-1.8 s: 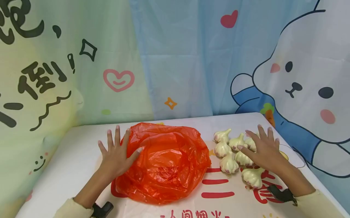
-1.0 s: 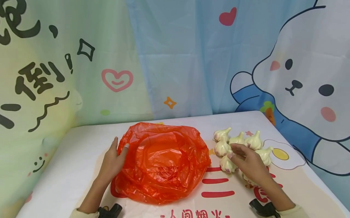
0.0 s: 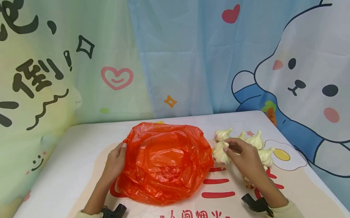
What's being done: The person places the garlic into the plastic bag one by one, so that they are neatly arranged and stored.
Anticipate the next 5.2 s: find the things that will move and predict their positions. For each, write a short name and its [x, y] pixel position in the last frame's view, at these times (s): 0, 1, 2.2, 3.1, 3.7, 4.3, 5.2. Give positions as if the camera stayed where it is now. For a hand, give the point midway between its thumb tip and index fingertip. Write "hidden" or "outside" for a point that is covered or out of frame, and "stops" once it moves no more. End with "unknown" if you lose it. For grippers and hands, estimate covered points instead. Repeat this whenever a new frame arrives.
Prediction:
white garlic bulb: [221, 154] [185, 145] [153, 147] [152, 140] [150, 140] stops
left hand: [132, 140] [136, 141] [139, 143] [139, 142] [139, 142] [137, 142] [134, 141]
right hand: [227, 144] [193, 134] [160, 136] [161, 131] [157, 134] [159, 132] [173, 133]

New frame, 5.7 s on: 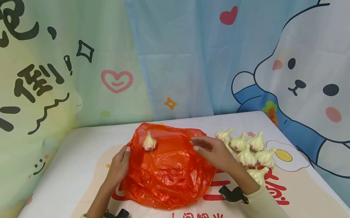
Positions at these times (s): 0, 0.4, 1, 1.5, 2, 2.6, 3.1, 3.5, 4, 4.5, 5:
white garlic bulb: [258, 176] [258, 176] [258, 176] [258, 176] [258, 176] [255, 178] [257, 176] [255, 172] [243, 165] [228, 157] [216, 151]
right hand: [197, 143] [218, 152] [258, 150] [271, 155] [266, 162] [262, 166] [265, 163] [262, 159] [250, 152] [236, 144] [223, 138]

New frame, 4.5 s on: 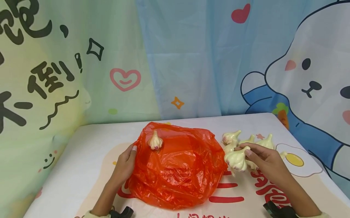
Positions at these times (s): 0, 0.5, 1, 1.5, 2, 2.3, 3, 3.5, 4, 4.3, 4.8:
white garlic bulb: [237, 159] [224, 152] [208, 146] [190, 146] [177, 147] [173, 148] [170, 142] [170, 141] stops
right hand: [244, 146] [231, 139] [216, 134] [197, 134] [183, 135] [179, 136] [176, 133] [177, 130] [176, 133] stops

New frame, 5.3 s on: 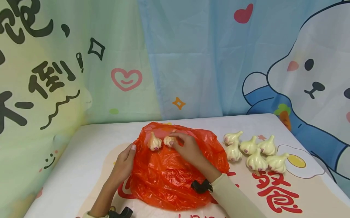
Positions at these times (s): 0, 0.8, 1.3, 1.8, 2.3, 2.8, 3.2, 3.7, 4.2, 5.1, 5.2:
white garlic bulb: [233, 153] [233, 153] [233, 153] [233, 153] [233, 153] [231, 155] [230, 155] [232, 154] [233, 147] [227, 140] [223, 141]
right hand: [174, 137] [194, 144] [219, 138] [238, 135] [236, 138] [233, 142] [232, 143] [234, 141] [237, 134] [234, 128] [230, 128]

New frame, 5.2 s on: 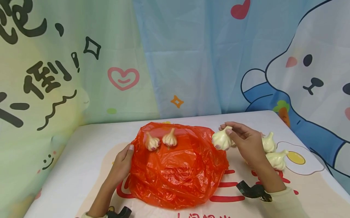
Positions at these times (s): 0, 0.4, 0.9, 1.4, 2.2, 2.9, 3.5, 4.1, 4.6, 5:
white garlic bulb: [221, 139] [207, 144] [188, 149] [180, 144] [182, 141] stops
right hand: [228, 126] [213, 130] [190, 136] [183, 132] [186, 129] [185, 131] [185, 128] [184, 131] [192, 131] [203, 136]

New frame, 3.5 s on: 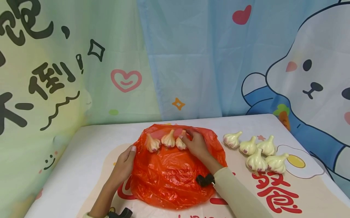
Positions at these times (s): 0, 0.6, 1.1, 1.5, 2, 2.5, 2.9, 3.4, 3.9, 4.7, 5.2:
white garlic bulb: [256, 162] [256, 162] [256, 162] [256, 162] [256, 162] [256, 162] [256, 162] [255, 162] [253, 167] [249, 161] [241, 154]
right hand: [186, 130] [185, 132] [193, 133] [204, 138] [227, 137] [253, 141] [262, 142] [258, 147] [253, 151] [250, 145] [245, 139]

